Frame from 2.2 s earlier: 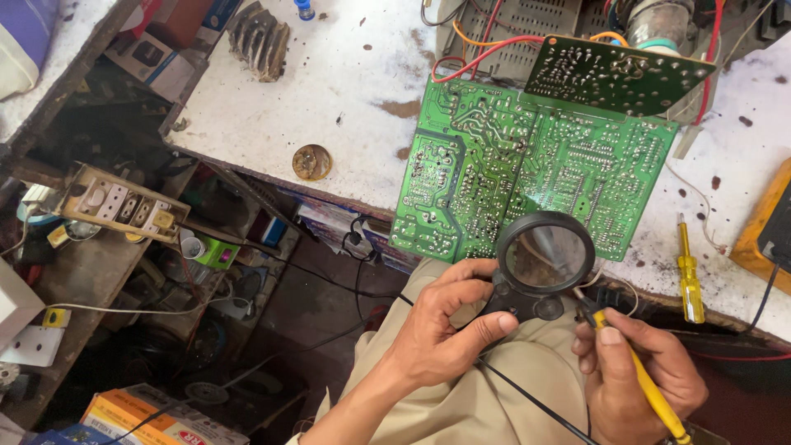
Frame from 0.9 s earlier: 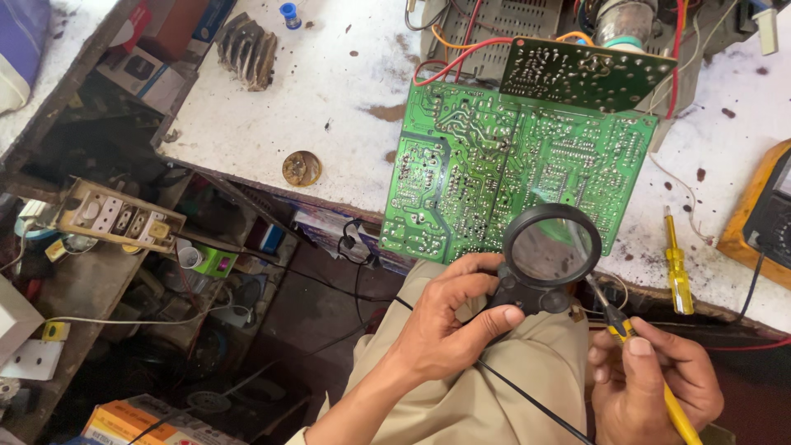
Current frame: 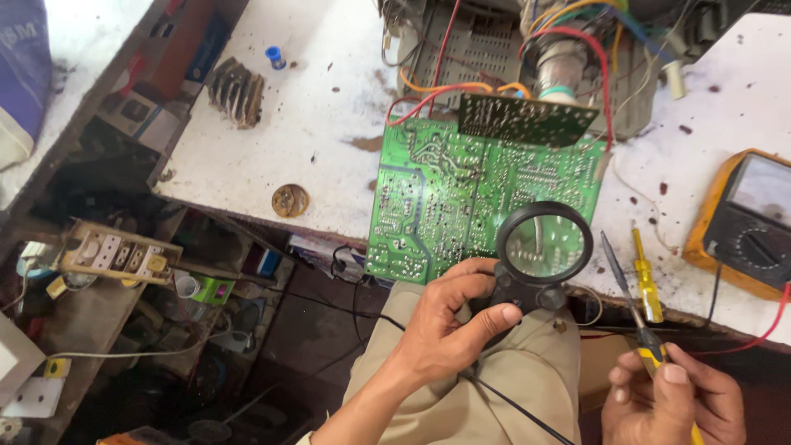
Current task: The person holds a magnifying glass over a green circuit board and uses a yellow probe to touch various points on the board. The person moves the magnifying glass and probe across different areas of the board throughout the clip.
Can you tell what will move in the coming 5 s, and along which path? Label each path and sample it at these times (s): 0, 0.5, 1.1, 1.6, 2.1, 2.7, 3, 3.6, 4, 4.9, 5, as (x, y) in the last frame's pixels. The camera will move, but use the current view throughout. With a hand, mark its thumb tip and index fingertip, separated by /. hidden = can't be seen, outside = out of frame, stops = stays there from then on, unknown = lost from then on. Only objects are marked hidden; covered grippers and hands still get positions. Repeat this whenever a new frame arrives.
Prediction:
black magnifying glass: (538, 269) (530, 250) (527, 237) (507, 222) (495, 219) (494, 221) (498, 226) (501, 238) (503, 238) (507, 245) (506, 243)
yellow-handled soldering iron probe: (653, 352) (695, 369) (674, 349) (660, 342) (656, 345) (654, 345) (637, 334) (631, 337) (622, 331) (584, 302) (581, 299)
left hand: (514, 315)/(506, 302) (513, 293)/(499, 286) (509, 280)/(498, 273) (498, 264)/(478, 267) (486, 261)/(465, 267) (486, 263)/(473, 264) (487, 270)/(482, 265) (488, 284)/(482, 277) (490, 282)/(487, 275) (492, 289)/(490, 279) (491, 289)/(490, 278)
right hand: (677, 375)/(675, 367) (721, 385)/(712, 381) (701, 367)/(695, 365) (683, 359)/(680, 354) (682, 362)/(675, 360) (683, 356)/(674, 356) (663, 344)/(658, 345) (657, 347)/(651, 348) (650, 339)/(642, 340) (600, 303)/(597, 296) (601, 302)/(597, 295)

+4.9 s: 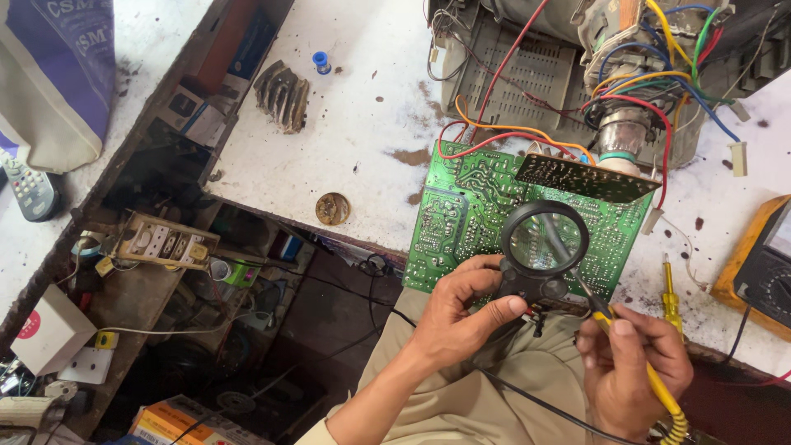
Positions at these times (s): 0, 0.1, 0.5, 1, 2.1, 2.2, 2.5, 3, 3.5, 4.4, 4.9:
yellow-handled soldering iron probe: (606, 321) (603, 319) (734, 370) (700, 354) (623, 264) (631, 266) (633, 270) (624, 273) (624, 276) (748, 345) (762, 355)
small yellow tester screwdriver: (670, 299) (670, 299) (670, 299) (682, 300) (558, 243) (559, 243) (557, 245) (548, 248) (552, 246) (689, 294) (680, 303)
right hand: (622, 324)/(619, 317) (623, 324)/(619, 316) (741, 376)/(733, 353) (672, 319)/(689, 325) (567, 267)/(602, 266) (570, 268)/(608, 269) (570, 272)/(609, 275) (565, 276)/(601, 277) (567, 274)/(603, 279) (681, 315)/(718, 330) (752, 423)/(777, 354)

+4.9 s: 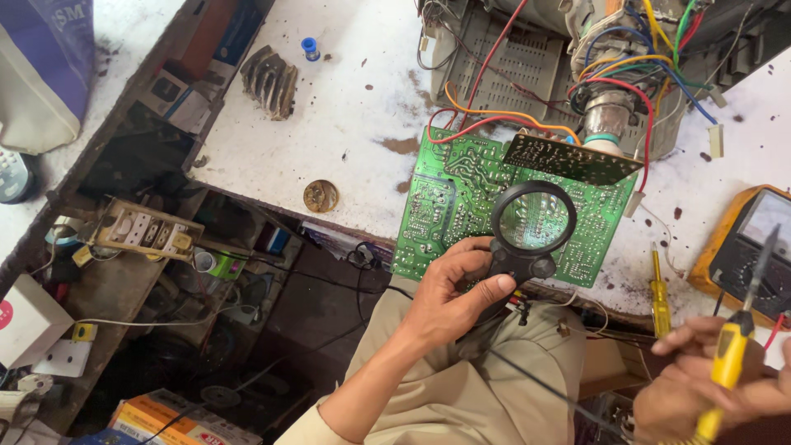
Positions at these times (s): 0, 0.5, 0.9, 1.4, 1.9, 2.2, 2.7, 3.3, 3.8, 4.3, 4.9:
yellow-handled soldering iron probe: (734, 339) (597, 299) (587, 290) (587, 289) (585, 287) (585, 286) (590, 287) (594, 281) (589, 276) stops
right hand: (724, 403)/(748, 338) (610, 304)/(603, 288) (603, 295)/(593, 276) (604, 295)/(594, 276) (603, 294)/(593, 275) (602, 293)/(593, 274) (606, 292)/(596, 275) (614, 287)/(602, 270) (607, 282)/(597, 265) stops

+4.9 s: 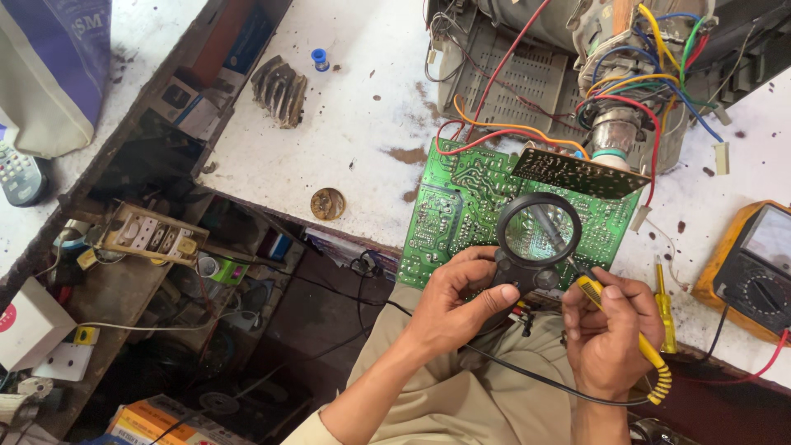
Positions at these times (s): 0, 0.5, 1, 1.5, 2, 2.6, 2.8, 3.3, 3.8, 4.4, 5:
yellow-handled soldering iron probe: (593, 287) (598, 291) (604, 290) (604, 290) (606, 289) (606, 298) (603, 296) (601, 298) (600, 298) (613, 303) (649, 339)
right hand: (614, 291)/(600, 277) (623, 296)/(609, 281) (629, 294)/(614, 280) (628, 296)/(616, 280) (631, 295)/(617, 279) (633, 301)/(618, 287) (629, 300)/(616, 286) (628, 303)/(614, 288) (626, 302)/(614, 289) (639, 309)/(628, 295) (686, 351)/(656, 341)

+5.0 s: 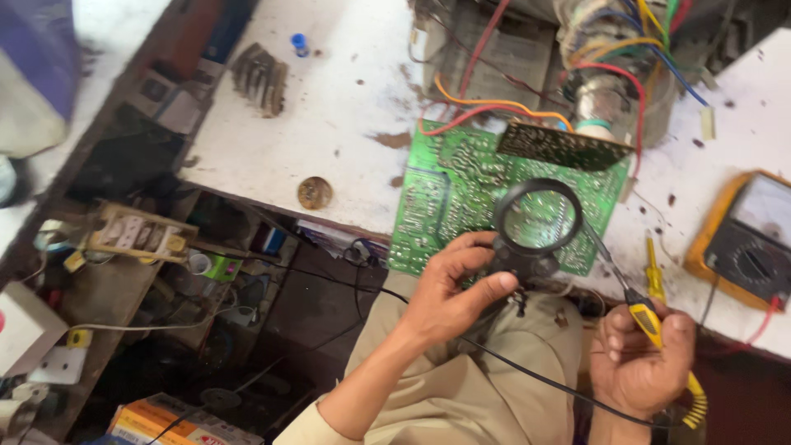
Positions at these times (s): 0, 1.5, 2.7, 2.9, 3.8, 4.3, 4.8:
yellow-handled soldering iron probe: (643, 314) (594, 293) (590, 287) stops
right hand: (679, 324)/(649, 316) (589, 288)/(598, 277) (579, 281)/(588, 264) stops

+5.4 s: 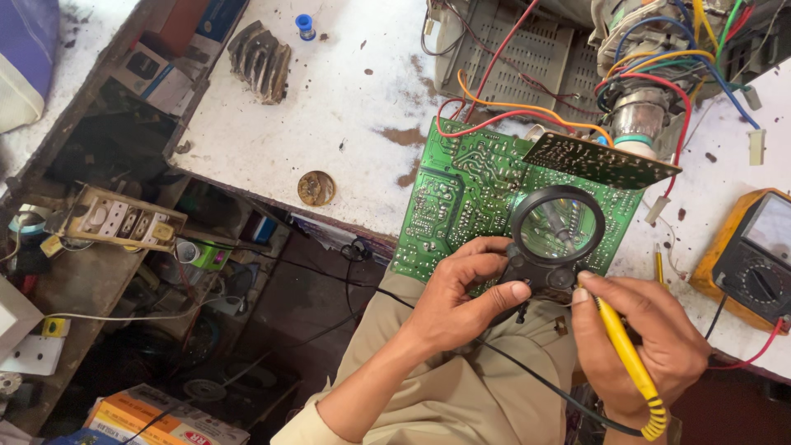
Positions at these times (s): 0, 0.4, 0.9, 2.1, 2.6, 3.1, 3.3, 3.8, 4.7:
yellow-handled soldering iron probe: (597, 297) (609, 288) (614, 282) (622, 287) (615, 288) (611, 287) (612, 288) (618, 295) (624, 316)
right hand: (585, 287)/(596, 274) (607, 282)/(615, 276) (614, 283)/(619, 277) (634, 290)/(629, 290) (634, 284)/(624, 288) (626, 287)/(621, 289) (626, 288)/(621, 292) (629, 297)/(628, 297) (646, 317)/(637, 316)

